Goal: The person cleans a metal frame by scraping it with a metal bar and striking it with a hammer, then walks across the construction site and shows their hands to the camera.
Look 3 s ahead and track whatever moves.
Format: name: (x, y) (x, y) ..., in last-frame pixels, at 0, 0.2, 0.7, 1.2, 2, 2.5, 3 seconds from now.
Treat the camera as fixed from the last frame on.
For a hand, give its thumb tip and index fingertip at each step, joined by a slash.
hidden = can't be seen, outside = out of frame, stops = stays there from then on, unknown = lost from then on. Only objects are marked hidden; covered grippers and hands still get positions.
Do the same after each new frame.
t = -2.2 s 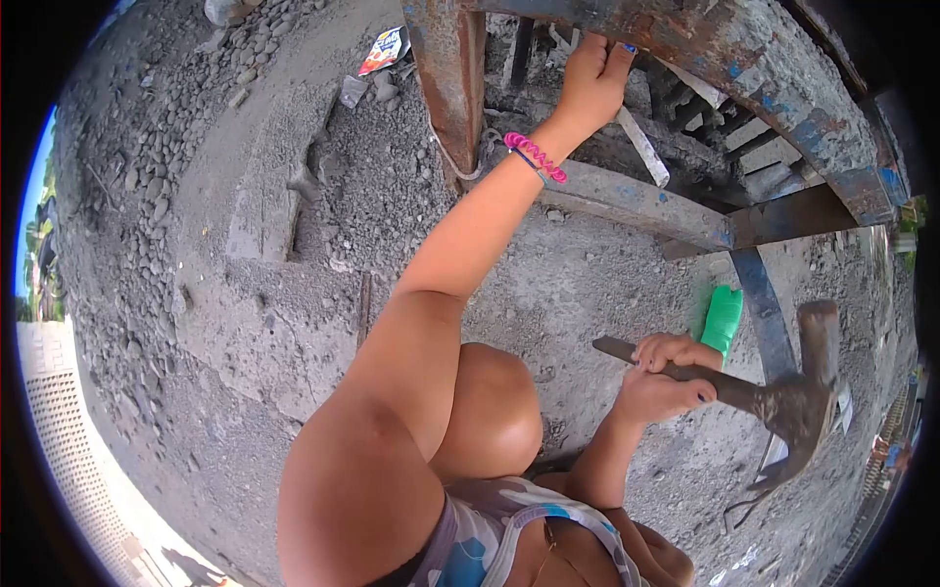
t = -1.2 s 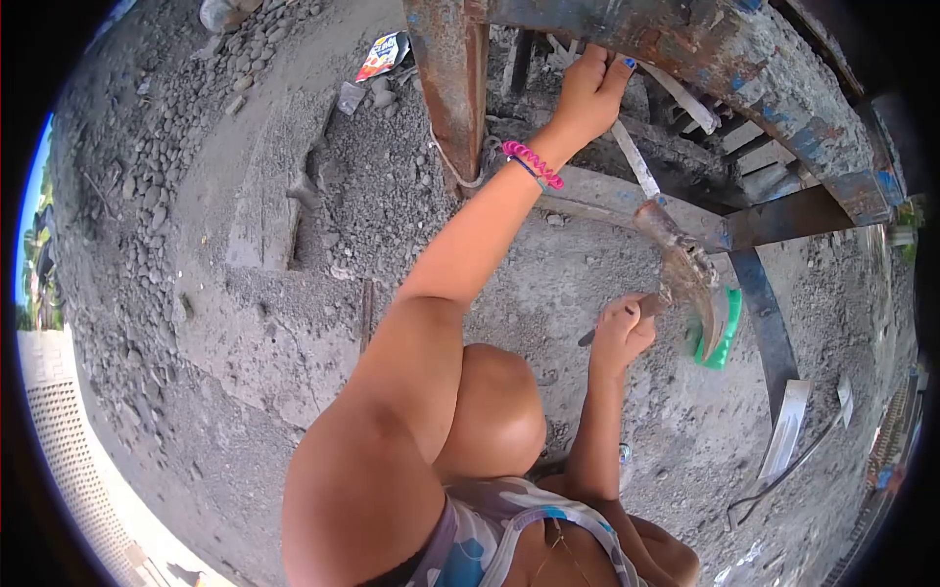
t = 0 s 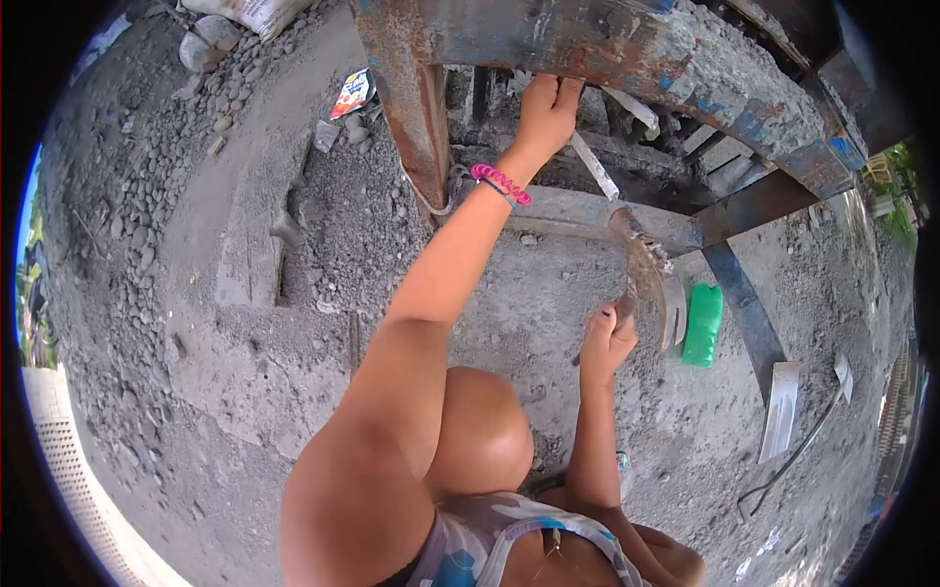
rusty claw hammer: (636, 283) (716, 375) (681, 393) (671, 309) (684, 321) (664, 313) (690, 392)
metal frame of flat bars: (585, 117) (579, 119) (576, 121) (590, 147) (575, 141) (588, 147) (586, 146)
left hand: (579, 78)/(575, 81) (575, 84)/(572, 90) (572, 80)/(564, 89) (590, 112)/(582, 110) (577, 108)/(569, 105) (591, 114)/(579, 110) (591, 106)/(584, 106)
right hand: (614, 311)/(609, 319) (662, 355)/(640, 344) (627, 337)/(612, 332) (635, 320)/(615, 326) (651, 330)/(627, 332) (631, 325)/(615, 331) (667, 404)/(630, 371)

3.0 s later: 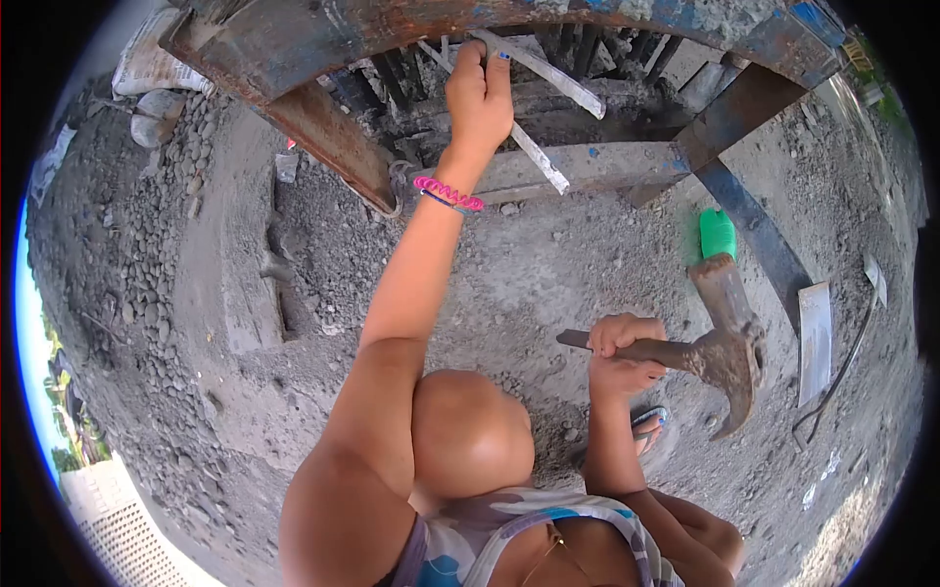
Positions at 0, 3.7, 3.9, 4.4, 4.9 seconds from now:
rusty claw hammer: (693, 357) hidden (708, 280) (721, 283) (717, 282)
metal frame of flat bars: (511, 100) hidden (407, 98) (413, 87) (442, 97)

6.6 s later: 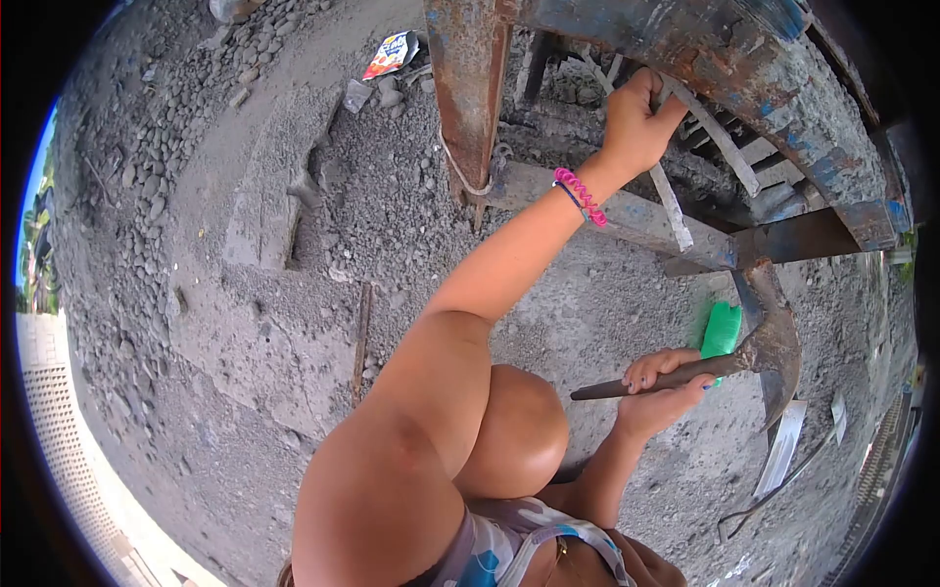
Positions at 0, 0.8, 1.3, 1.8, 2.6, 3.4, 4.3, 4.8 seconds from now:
rusty claw hammer: (731, 362) (699, 445) (698, 439) (701, 375) (681, 362) (699, 436) (706, 366) (640, 364)
metal frame of flat bars: (670, 139) (664, 130) (660, 130) (662, 140) (660, 135) (664, 123) (614, 105) (601, 97)
left hand: (681, 99)/(664, 104) (667, 83)/(647, 94) (664, 82)/(645, 92) (676, 95)/(660, 106) (672, 90)/(657, 98) (674, 82)/(655, 92) (628, 60)/(614, 78) (606, 48)/(599, 57)
right hand: (719, 384)/(667, 368) (672, 426)/(652, 378) (663, 419)/(649, 372) (666, 386)/(646, 354) (658, 393)/(639, 357) (662, 392)/(646, 367) (675, 379)/(648, 353) (595, 354)/(611, 345)

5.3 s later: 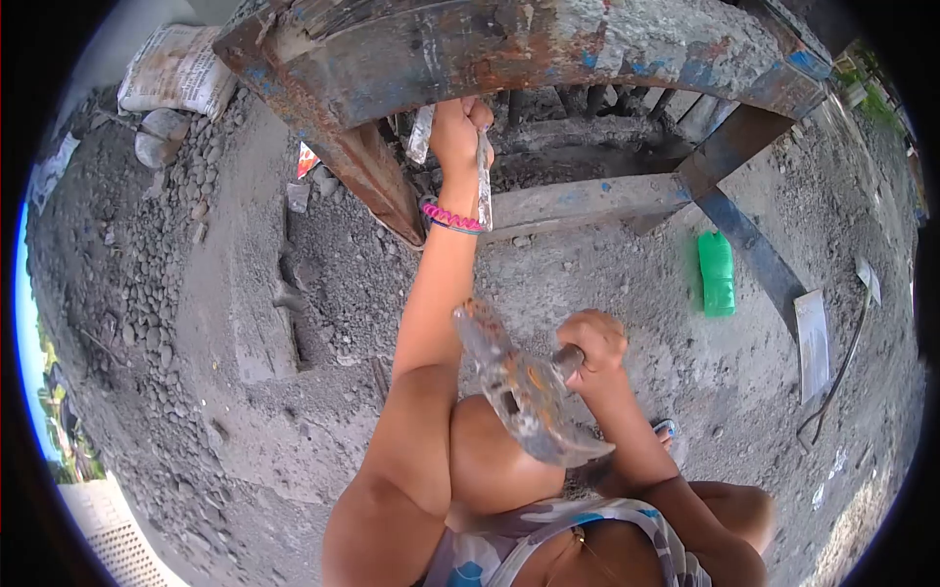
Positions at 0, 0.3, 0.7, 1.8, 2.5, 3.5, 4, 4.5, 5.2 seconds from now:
rusty claw hammer: (536, 379) (553, 344) (524, 331) (578, 366) (572, 351) (570, 356) (577, 396) (559, 361) (569, 350)
left hand: (452, 76)/(464, 90) (465, 93)/(465, 103) (468, 82)/(468, 97) (466, 80)/(466, 96) (460, 77)/(468, 102) (450, 80)/(461, 107) (457, 80)/(466, 106) (447, 77)/(461, 105) (441, 78)/(454, 98)
right hand: (540, 346)/(562, 328) (555, 349)/(580, 329) (537, 354)/(573, 325) (568, 358)/(598, 329) (570, 362)/(598, 333) (589, 352)/(596, 339) (568, 372)/(596, 332) (560, 373)/(587, 338) (573, 365)/(592, 335)

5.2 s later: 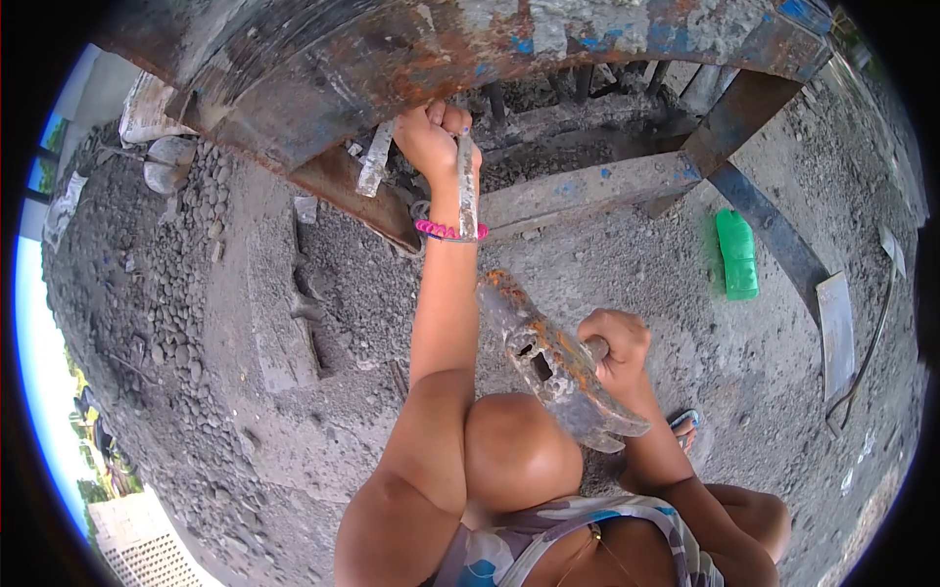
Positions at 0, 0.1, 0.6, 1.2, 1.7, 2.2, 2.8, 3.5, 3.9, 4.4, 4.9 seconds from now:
rusty claw hammer: (558, 360) (557, 358) (567, 265) (581, 295) (637, 280) (654, 261) (681, 339) (572, 308) (626, 268) (632, 266) (677, 267)
metal frame of flat bars: (432, 156) (433, 155) (443, 132) (449, 127) (443, 155) (438, 150) (446, 151) (444, 143) (435, 160) (526, 151) (531, 151)
left hand: (403, 87)/(420, 104) (401, 87)/(420, 106) (409, 82)/(427, 102) (404, 85)/(423, 95) (406, 86)/(428, 114) (411, 92)/(423, 115) (419, 91)/(431, 113) (408, 89)/(424, 112) (410, 96)/(426, 118) (517, 80)/(509, 100) (528, 89)/(515, 108)
right hand: (559, 378)/(586, 341) (557, 377)/(586, 341) (566, 319)/(586, 309) (558, 315)/(578, 306) (608, 329)/(597, 330) (642, 312)/(619, 327) (645, 354)/(615, 354) (565, 320)/(582, 311) (604, 316)/(597, 323) (615, 314)/(606, 320) (662, 308)/(635, 318)

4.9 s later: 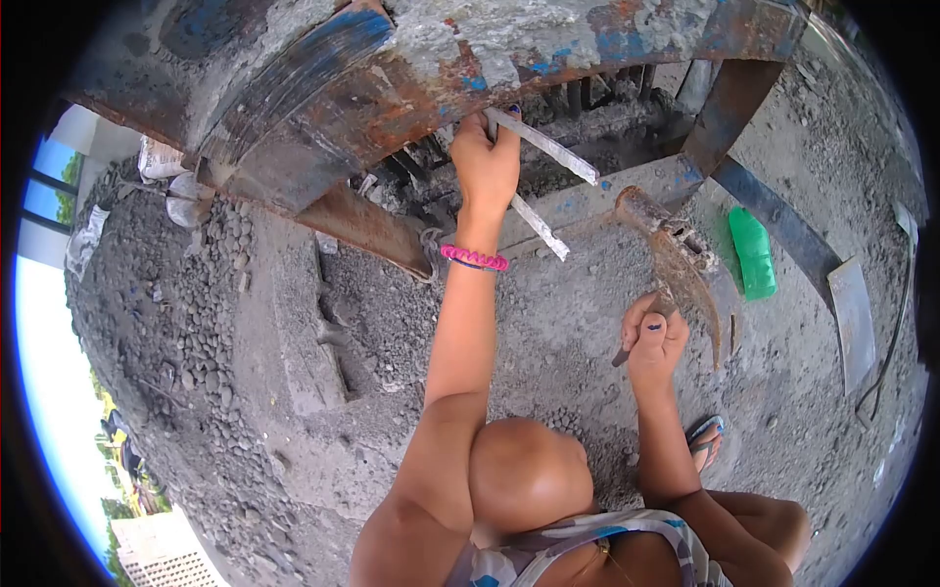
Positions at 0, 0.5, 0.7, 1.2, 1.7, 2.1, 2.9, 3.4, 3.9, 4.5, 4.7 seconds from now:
rusty claw hammer: (673, 273) (663, 270) (645, 277) (738, 302) hidden hidden hidden hidden hidden hidden hidden
metal frame of flat bars: (523, 173) (523, 173) (511, 184) (490, 166) (567, 205) hidden hidden hidden hidden hidden hidden
left hand: (514, 113)/(503, 132) (512, 114)/(500, 130) (508, 114)/(503, 127) (511, 122)/(511, 126) (543, 165)/(571, 181) unknown
right hand: (658, 316)/(636, 327) (649, 319)/(628, 330) (631, 324)/(625, 322) (733, 243)/(700, 212) unknown

